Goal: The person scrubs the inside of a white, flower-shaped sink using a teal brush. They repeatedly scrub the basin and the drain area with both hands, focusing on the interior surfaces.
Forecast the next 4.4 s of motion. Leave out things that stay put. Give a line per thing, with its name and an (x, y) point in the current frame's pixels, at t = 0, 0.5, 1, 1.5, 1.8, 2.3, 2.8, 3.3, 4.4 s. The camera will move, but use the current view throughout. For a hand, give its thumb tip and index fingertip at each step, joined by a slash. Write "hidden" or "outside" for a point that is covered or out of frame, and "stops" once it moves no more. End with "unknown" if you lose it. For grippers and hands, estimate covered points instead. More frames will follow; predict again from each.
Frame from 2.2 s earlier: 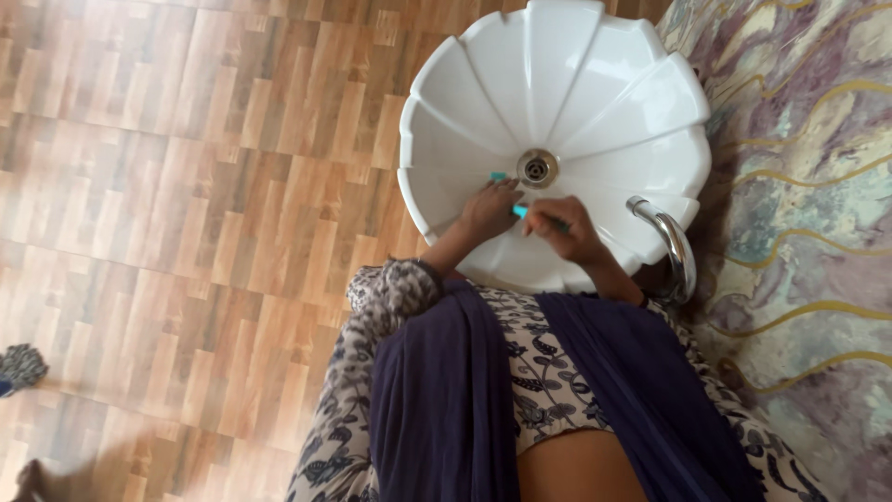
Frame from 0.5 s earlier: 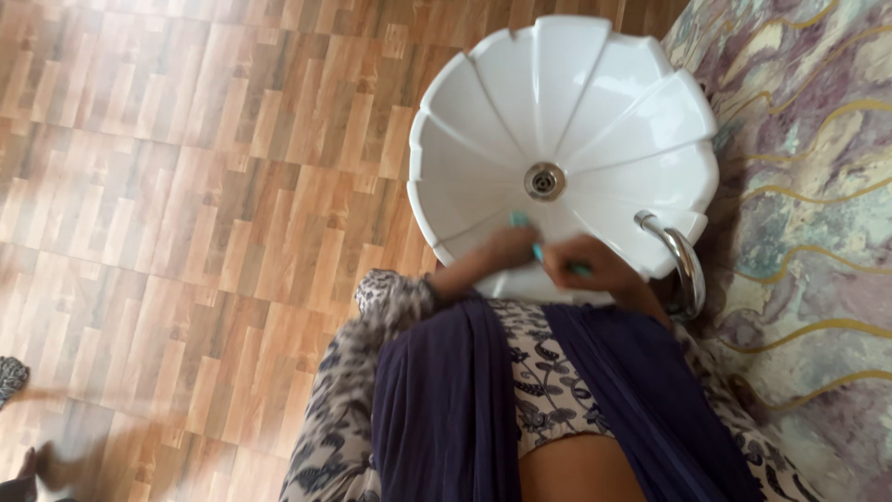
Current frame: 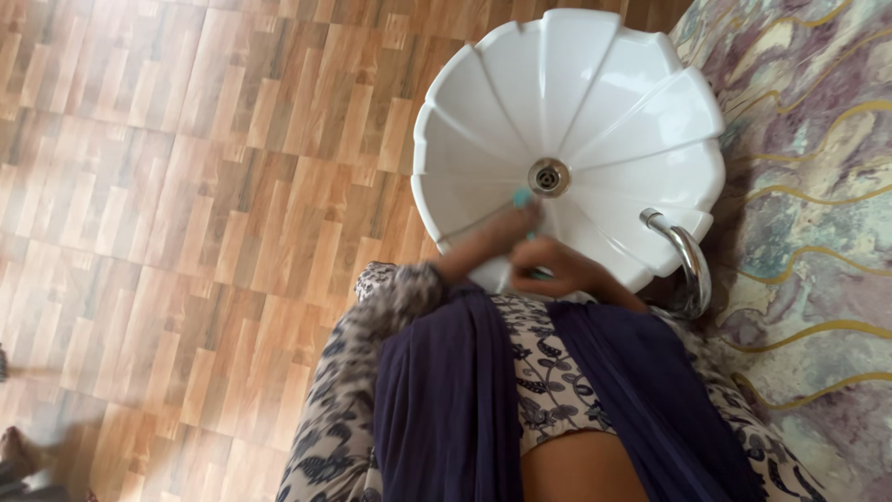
teal scrub brush: (530, 231) (524, 221) (536, 218) (542, 223) (529, 259) (539, 267) (555, 247) (544, 308) (563, 304)
left hand: (549, 237)/(544, 205) (529, 245)/(546, 218) (536, 248)/(546, 240) (537, 245)/(546, 240) (514, 292)/(529, 275) (499, 282)/(514, 274) (522, 272)/(538, 269) (532, 321)/(543, 314) (545, 320)/(552, 315)
right hand: (515, 289)/(521, 286) (499, 279)/(501, 278) (504, 276)/(518, 279) (494, 268)/(501, 263) (529, 277)/(527, 287) (498, 263)/(499, 272) (504, 273)/(509, 270) (533, 325)/(528, 328) (528, 306)/(524, 318)

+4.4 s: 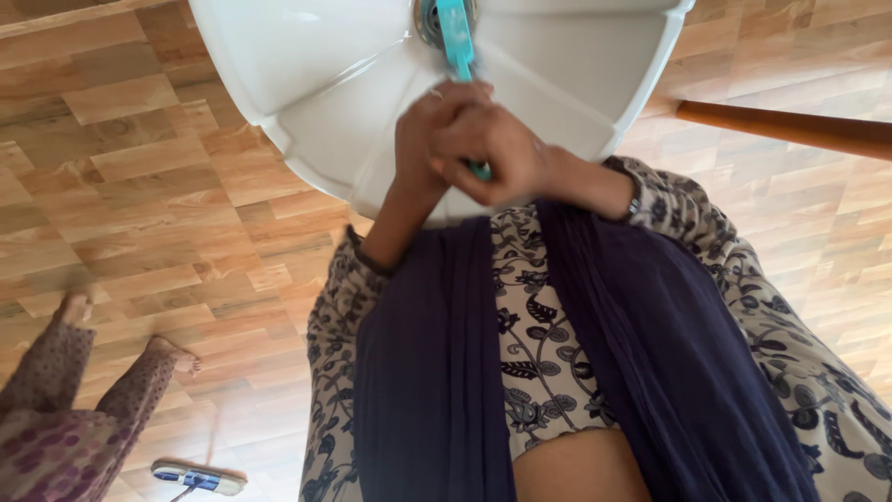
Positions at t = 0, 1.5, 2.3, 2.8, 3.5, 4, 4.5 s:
teal scrub brush: (464, 78) (470, 115) (456, 31) (429, 17) (469, 9) (479, 2) outside
left hand: (487, 122)/(487, 99) (529, 119)/(526, 86) (543, 35)/(542, 5) outside outside outside outside
right hand: (439, 164)/(461, 175) (507, 202)/(511, 200) (475, 141)/(475, 141) (476, 115)/(477, 113) (465, 136)/(463, 135) (457, 72)/(440, 94) (499, 120)/(471, 137)

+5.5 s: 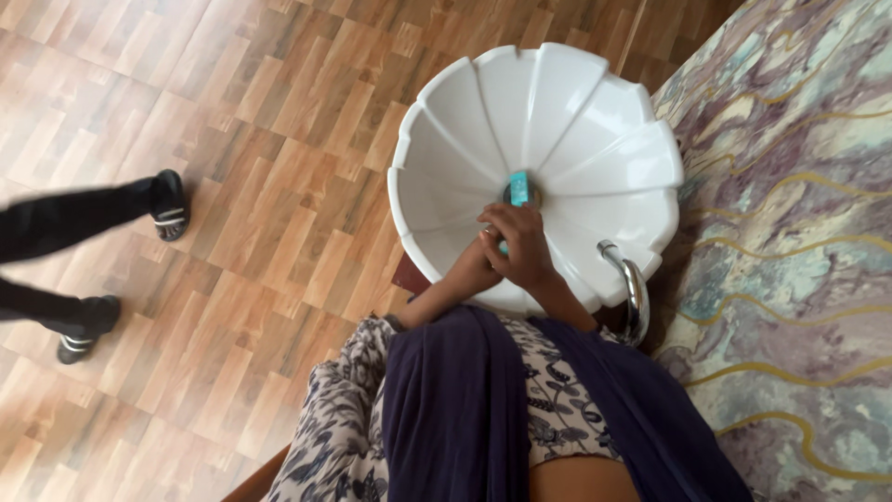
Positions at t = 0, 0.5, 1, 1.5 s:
teal scrub brush: (513, 211) (515, 227) (514, 230) (511, 209)
left hand: (513, 266)/(520, 238) (516, 251)/(519, 239) (512, 255)/(516, 244) (495, 238)/(502, 204)
right hand: (485, 235)/(483, 221) (492, 246)/(492, 221) (490, 249)/(495, 221) (526, 205)/(528, 177)

